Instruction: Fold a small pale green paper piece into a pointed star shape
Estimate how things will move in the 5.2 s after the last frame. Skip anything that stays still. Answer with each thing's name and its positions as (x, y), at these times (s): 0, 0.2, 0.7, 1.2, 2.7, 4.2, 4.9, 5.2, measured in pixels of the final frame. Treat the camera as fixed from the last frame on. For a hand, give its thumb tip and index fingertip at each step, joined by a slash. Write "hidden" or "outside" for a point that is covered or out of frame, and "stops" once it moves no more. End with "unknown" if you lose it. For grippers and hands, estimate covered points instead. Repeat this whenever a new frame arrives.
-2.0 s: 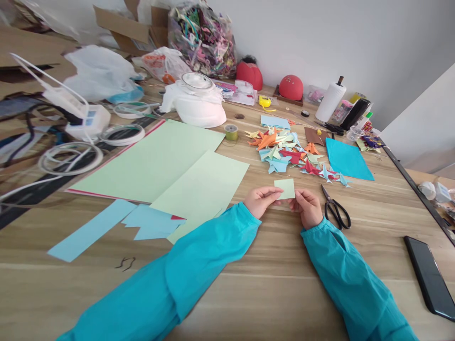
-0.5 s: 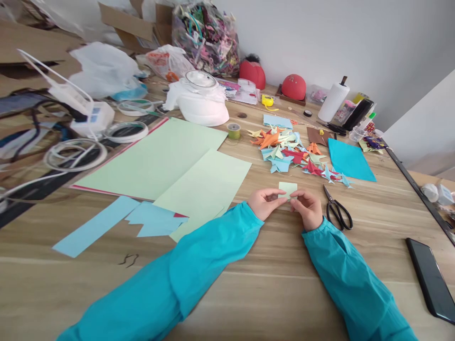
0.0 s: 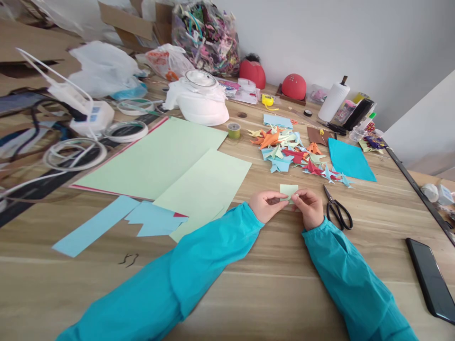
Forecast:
left hand: (290, 203)/(289, 197) (289, 203)/(290, 199) (290, 204)/(284, 203) (293, 203)/(291, 202) (291, 202)/(291, 207) (293, 206)/(292, 209) (292, 205)/(291, 208) (293, 208)/(291, 205)
right hand: (293, 196)/(295, 196) (294, 196)/(296, 193) (293, 196)/(299, 187) (292, 198)/(297, 189) (296, 193)/(296, 196) (293, 196)/(292, 200) (296, 193)/(295, 197) (299, 191)/(298, 195)

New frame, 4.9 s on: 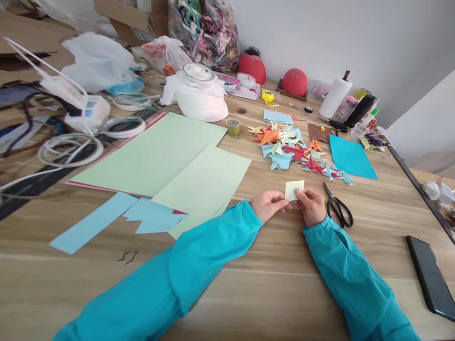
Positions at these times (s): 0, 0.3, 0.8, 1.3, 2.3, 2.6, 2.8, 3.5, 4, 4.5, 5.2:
small pale green folded paper: (294, 189) (297, 188) (289, 191) (288, 192) (288, 194) (286, 193) (286, 194) (288, 193) (290, 193) stops
left hand: (292, 203)/(291, 206) (293, 205)/(292, 203) (294, 202)/(293, 204) (293, 202)/(290, 205) (291, 201)/(288, 205) (292, 202)/(290, 206) (292, 203)/(291, 205) (293, 203)/(291, 205) (293, 202)/(288, 206) (287, 188)/(280, 199) (292, 198)/(278, 204)
right hand: (297, 190)/(295, 194) (299, 189)/(298, 192) (291, 195)/(290, 198) (291, 196)/(290, 199) (295, 191)/(291, 201) (290, 196)/(291, 204) (290, 197)/(293, 206) (291, 196)/(292, 203) (292, 195)/(290, 203) (285, 206)/(287, 207) (284, 204)/(287, 208)

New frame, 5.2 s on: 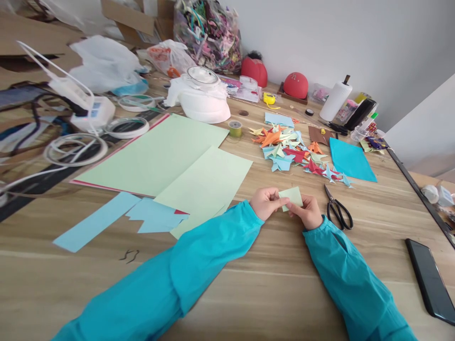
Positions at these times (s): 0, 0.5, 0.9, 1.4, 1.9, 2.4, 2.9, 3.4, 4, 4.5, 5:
left hand: (293, 200)/(278, 205) (286, 191)/(278, 207) (290, 194)/(280, 205) (289, 194)/(278, 210) (282, 184)/(276, 205) (289, 196)/(283, 199) (287, 194)/(282, 206) (290, 195)/(285, 205) (282, 187)/(279, 199) (288, 198)/(284, 201) (285, 203)/(284, 206)
right hand: (285, 206)/(288, 209) (282, 210)/(286, 219) (282, 207)/(285, 216) (280, 213)/(286, 218) (280, 210)/(286, 216) (283, 207)/(286, 214) (285, 207)/(284, 211) (285, 205)/(284, 208) (288, 202)/(288, 207) (295, 197)/(295, 203) (290, 198)/(290, 204)

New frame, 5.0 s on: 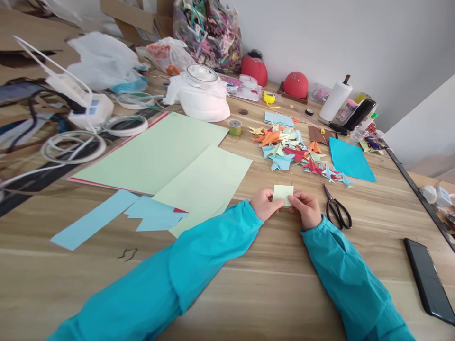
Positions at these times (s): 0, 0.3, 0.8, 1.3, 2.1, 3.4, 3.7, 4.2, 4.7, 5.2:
small pale green folded paper: (283, 194) (288, 191) (289, 190) (293, 185) (286, 194) stops
left hand: (284, 202)/(283, 205) (283, 201)/(283, 207) (281, 199)/(283, 206) (285, 192)/(278, 200) (281, 185)/(277, 194) (282, 190)/(285, 189) (283, 190)/(285, 188) (287, 193)/(287, 190) (291, 197)/(288, 194) (290, 196)/(287, 191)
right hand: (290, 197)/(289, 203) (294, 193)/(294, 199) (296, 193)/(296, 198) (300, 190)/(299, 197) (283, 204)/(285, 209) (298, 191)/(289, 202) (296, 194)/(288, 203) (285, 200)/(285, 203) (280, 206)/(284, 203) (282, 204)/(284, 204)

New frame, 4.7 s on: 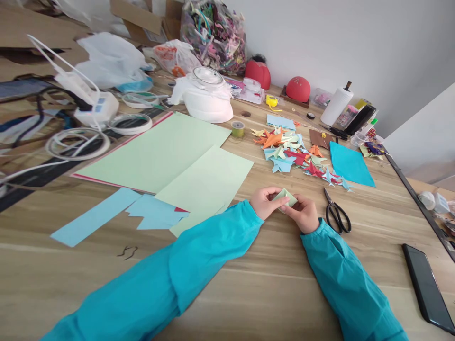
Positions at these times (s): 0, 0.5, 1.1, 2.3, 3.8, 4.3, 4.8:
small pale green folded paper: (286, 198) (285, 198) (285, 202) stops

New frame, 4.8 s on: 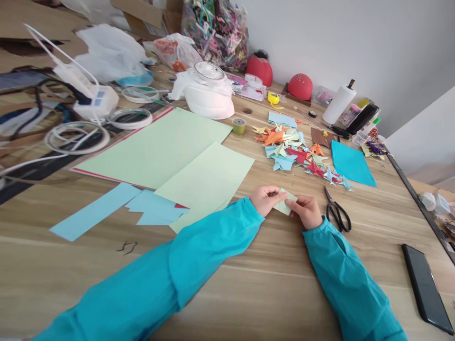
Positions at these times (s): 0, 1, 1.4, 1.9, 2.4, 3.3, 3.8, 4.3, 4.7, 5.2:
small pale green folded paper: (285, 203) (284, 204) (283, 202) (283, 201) (287, 210) (294, 205) (301, 200) (291, 200) (282, 199) (282, 205)
left hand: (290, 194)/(285, 200) (291, 198)/(283, 203) (290, 196)/(283, 201) (289, 196)/(282, 201) (288, 203)/(280, 210) (284, 202)/(283, 206) (280, 199)/(282, 205) (287, 195)/(285, 196) (290, 196)/(287, 199) (290, 196)/(287, 202)
right hand: (286, 203)/(288, 210) (285, 204)/(288, 211) (287, 204)/(289, 212) (289, 201)/(290, 208) (289, 202)/(291, 206) (297, 197)/(299, 200) (304, 193)/(306, 199) (296, 197)/(299, 201) (286, 205)/(288, 210) (287, 200)/(286, 208)

